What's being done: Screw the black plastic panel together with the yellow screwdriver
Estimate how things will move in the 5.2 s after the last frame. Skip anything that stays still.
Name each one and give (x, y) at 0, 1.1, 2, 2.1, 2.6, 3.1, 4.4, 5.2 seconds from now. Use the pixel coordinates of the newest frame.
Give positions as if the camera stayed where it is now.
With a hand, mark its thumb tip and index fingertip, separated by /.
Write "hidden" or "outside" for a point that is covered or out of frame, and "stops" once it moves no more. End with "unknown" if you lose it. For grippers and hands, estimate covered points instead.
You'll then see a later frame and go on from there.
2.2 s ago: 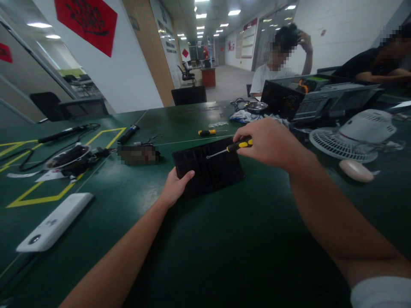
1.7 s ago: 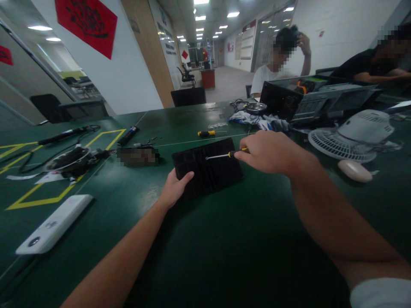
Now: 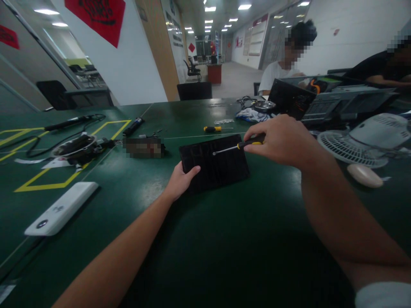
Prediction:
right hand: (247, 146)/(245, 143) (243, 144)/(249, 152) (252, 145)/(245, 140) (251, 145)/(244, 140) (249, 145)/(243, 140) (247, 148)/(248, 147) (249, 146)/(246, 144) (244, 146)/(251, 152)

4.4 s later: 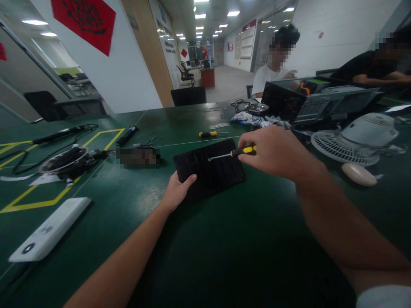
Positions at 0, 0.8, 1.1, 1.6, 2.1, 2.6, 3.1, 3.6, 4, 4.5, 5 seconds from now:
right hand: (244, 153)/(241, 151) (239, 153)/(247, 158) (240, 163)/(246, 160) (247, 154)/(246, 152) (243, 156)/(243, 153) (241, 156)/(241, 154) (239, 152)/(248, 160) (250, 152)/(250, 152) (246, 152)/(243, 150) (241, 154)/(237, 151) (241, 154)/(237, 150)

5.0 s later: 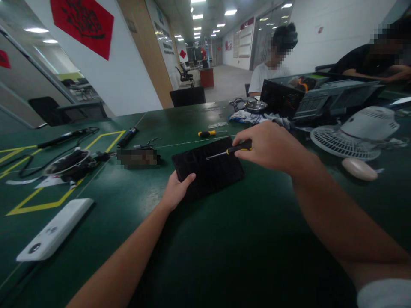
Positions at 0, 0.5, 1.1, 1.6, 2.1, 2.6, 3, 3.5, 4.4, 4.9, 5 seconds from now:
right hand: (238, 151)/(235, 148) (236, 149)/(242, 153) (248, 150)/(247, 149) (243, 151)/(237, 146) (241, 150)/(234, 145) (242, 150)/(233, 146) (242, 151)/(237, 148) (238, 152)/(246, 154) (250, 147)/(243, 141) (245, 149)/(239, 145) (245, 154)/(243, 149)

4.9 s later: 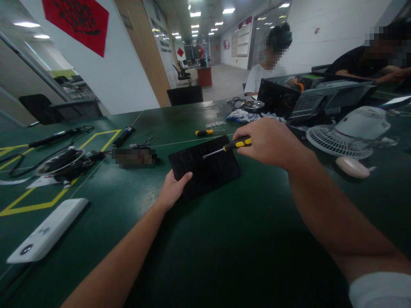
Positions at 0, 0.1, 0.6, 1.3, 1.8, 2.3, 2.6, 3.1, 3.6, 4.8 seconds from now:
black plastic panel: (205, 167) (205, 167) (205, 168) (204, 166) (201, 165) (202, 165) (203, 166) (203, 165) (203, 166) (240, 148)
long yellow and black screwdriver: (229, 147) (230, 151) (251, 131) (251, 146) stops
left hand: (193, 172)/(188, 167) (193, 173)/(189, 166) (192, 172)/(189, 165) (192, 171)/(188, 165) (192, 170)/(186, 165) (193, 171)/(188, 164) (193, 172)/(189, 165) (192, 172)/(189, 166) (193, 171)/(188, 165) (231, 166)/(224, 162)
right hand: (242, 148)/(235, 143) (242, 153)/(239, 148) (250, 132)/(251, 138) (273, 149)/(278, 145) (263, 159)/(264, 155) (254, 158)/(254, 165) (251, 162)/(253, 166) (250, 165)/(251, 167) unknown

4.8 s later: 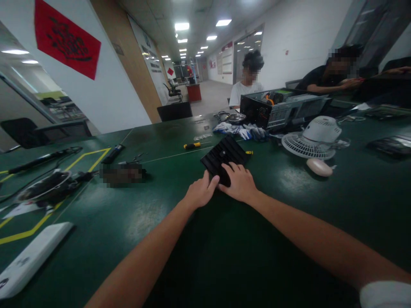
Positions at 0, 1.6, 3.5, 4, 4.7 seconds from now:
black plastic panel: (224, 159) (270, 142) (178, 182) (185, 183) (184, 185)
left hand: (216, 176)/(211, 173) (188, 196)/(189, 193) (170, 190)/(173, 180) (172, 192)/(178, 183) (166, 199)/(178, 181)
right hand: (217, 184)/(221, 165) (265, 147)/(265, 147) (278, 147)/(285, 145) (268, 154)/(267, 153) (242, 174)/(241, 174)

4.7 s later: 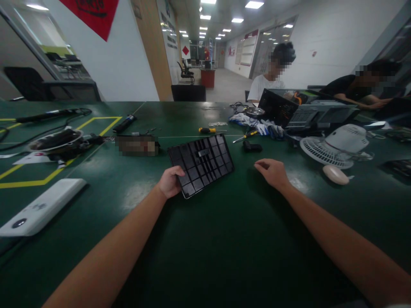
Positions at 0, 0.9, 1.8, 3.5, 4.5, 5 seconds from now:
black plastic panel: (201, 164) (215, 165) (204, 190) (199, 180) (206, 180) (207, 180)
small black plastic bracket: (252, 147) (252, 147) (250, 146) (215, 172) (212, 166) (211, 167)
left hand: (184, 173)/(195, 160) (204, 191)/(209, 164) (165, 214)/(181, 183) (187, 202)/(191, 178) stops
right hand: (255, 166)/(254, 166) (254, 167)/(249, 164) (255, 149)/(254, 150) (207, 187)/(211, 167) (208, 166)/(209, 168) (209, 171)/(210, 171)

